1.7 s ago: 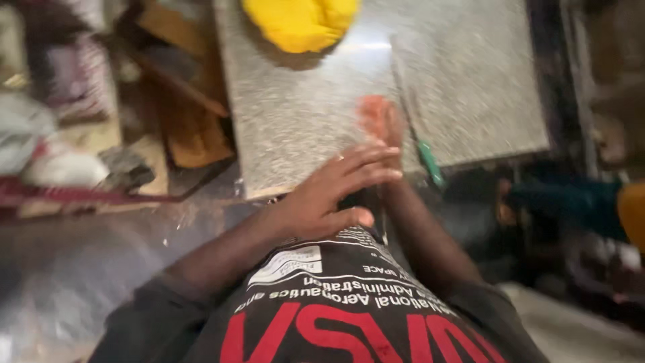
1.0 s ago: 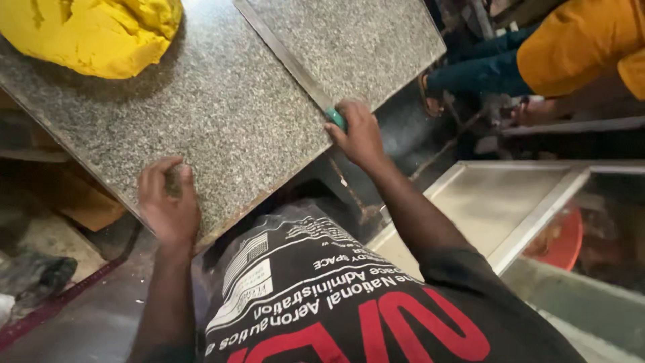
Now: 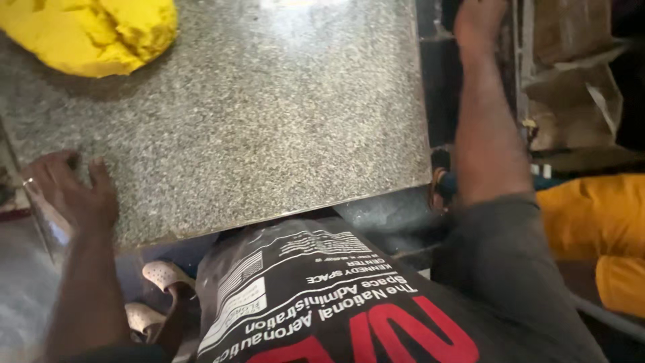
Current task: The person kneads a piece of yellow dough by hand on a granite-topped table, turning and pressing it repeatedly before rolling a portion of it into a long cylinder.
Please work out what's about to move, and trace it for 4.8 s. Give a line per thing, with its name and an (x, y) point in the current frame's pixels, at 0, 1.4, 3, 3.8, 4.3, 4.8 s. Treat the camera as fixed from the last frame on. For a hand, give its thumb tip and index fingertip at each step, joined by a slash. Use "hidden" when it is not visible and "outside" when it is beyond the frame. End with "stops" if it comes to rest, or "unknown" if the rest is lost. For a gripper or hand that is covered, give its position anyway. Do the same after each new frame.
yellow dough: (93, 30) (93, 30) (209, 4) (82, 50) (115, 22) (107, 30)
left hand: (94, 173)/(77, 167) (79, 156)/(51, 153) (214, 119)/(215, 105) (108, 163)/(94, 146) outside outside

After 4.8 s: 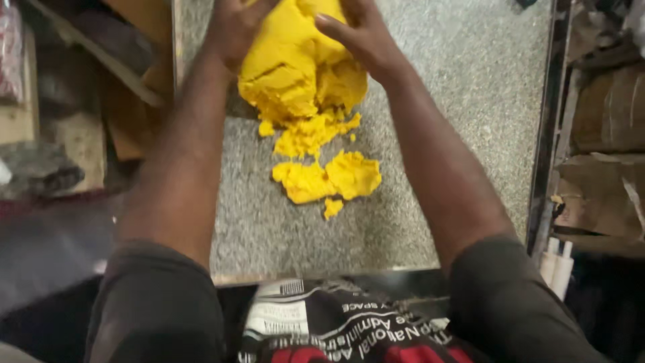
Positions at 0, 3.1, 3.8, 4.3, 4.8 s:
yellow dough: (300, 71) (335, 139) (335, 155) (328, 143) (331, 146)
left hand: outside (363, 75)/(341, 44) (255, 130)/(244, 116) (265, 90)/(241, 56) (254, 135)/(229, 113)
right hand: (319, 23)/outside (331, 113)/(341, 48) (443, 145)/(445, 139) (399, 110)/(402, 84) (514, 223)/(523, 209)

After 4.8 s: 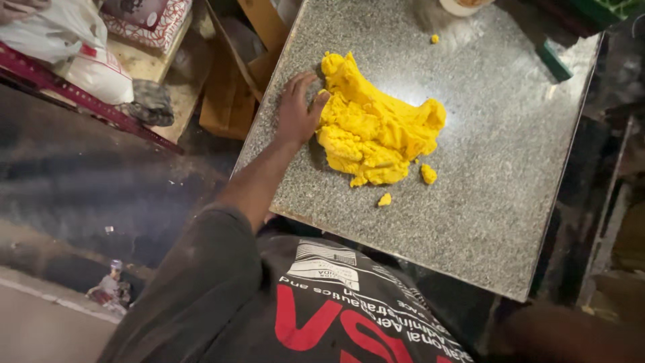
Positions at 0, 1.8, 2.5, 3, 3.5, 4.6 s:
left hand: (324, 96)/(312, 78) (325, 97)/(315, 81) (370, 57)/(378, 55) (403, 107)/(401, 71) (404, 49)/(407, 37) (418, 67)/(400, 40)
right hand: (509, 208)/(518, 197) (527, 203)/(534, 193) (426, 91)/(419, 81) (359, 133)/(396, 82) (370, 76)/(401, 32) (374, 94)/(406, 47)

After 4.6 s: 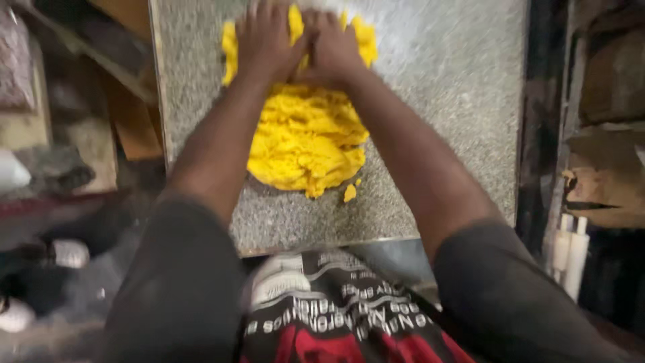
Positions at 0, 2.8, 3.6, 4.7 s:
yellow dough: (304, 111) (303, 140) (307, 161) (304, 168)
left hand: (322, 23)/outside (255, 63)/(255, 68) (221, 146)/(199, 106) (218, 122)/(221, 99)
right hand: (285, 74)/outside (344, 59)/(338, 42) (424, 106)/(418, 95) (240, 150)/(233, 132)

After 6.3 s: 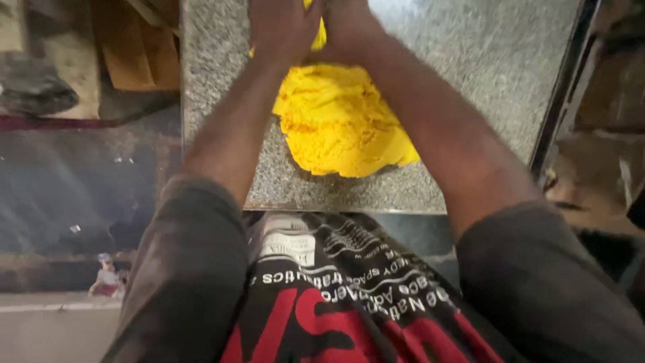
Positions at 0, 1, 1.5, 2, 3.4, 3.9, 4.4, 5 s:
yellow dough: (333, 106) (349, 98) (367, 132) (368, 128) (356, 100) (357, 94) (357, 106) (346, 133)
right hand: (303, 72)/(302, 1) (324, 54)/outside (367, 208)/(370, 158) (440, 140)/(451, 125) (358, 96)/(383, 14) (361, 91)/(393, 27) (357, 115)/(404, 51) (398, 108)/(397, 88)

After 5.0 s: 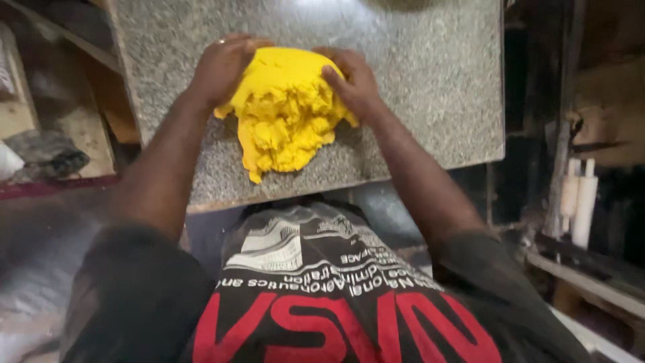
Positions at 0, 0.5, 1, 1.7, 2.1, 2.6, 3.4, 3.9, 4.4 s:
yellow dough: (286, 106) (281, 74) (282, 60) (278, 84) (287, 87) (286, 119) (274, 77) (260, 43) (265, 50)
left hand: (257, 49)/(267, 34) (288, 93)/(247, 49) outside (212, 56)/(199, 45) (270, 4)/outside (311, 183)/(305, 143) (311, 116)/(275, 58) (289, 51)/outside outside
right hand: (324, 67)/(322, 50) (288, 132)/(322, 70) (275, 55)/outside (327, 103)/(329, 72) (278, 5)/(279, 1) (320, 166)/(310, 137) (279, 118)/(281, 58) (264, 73)/outside outside

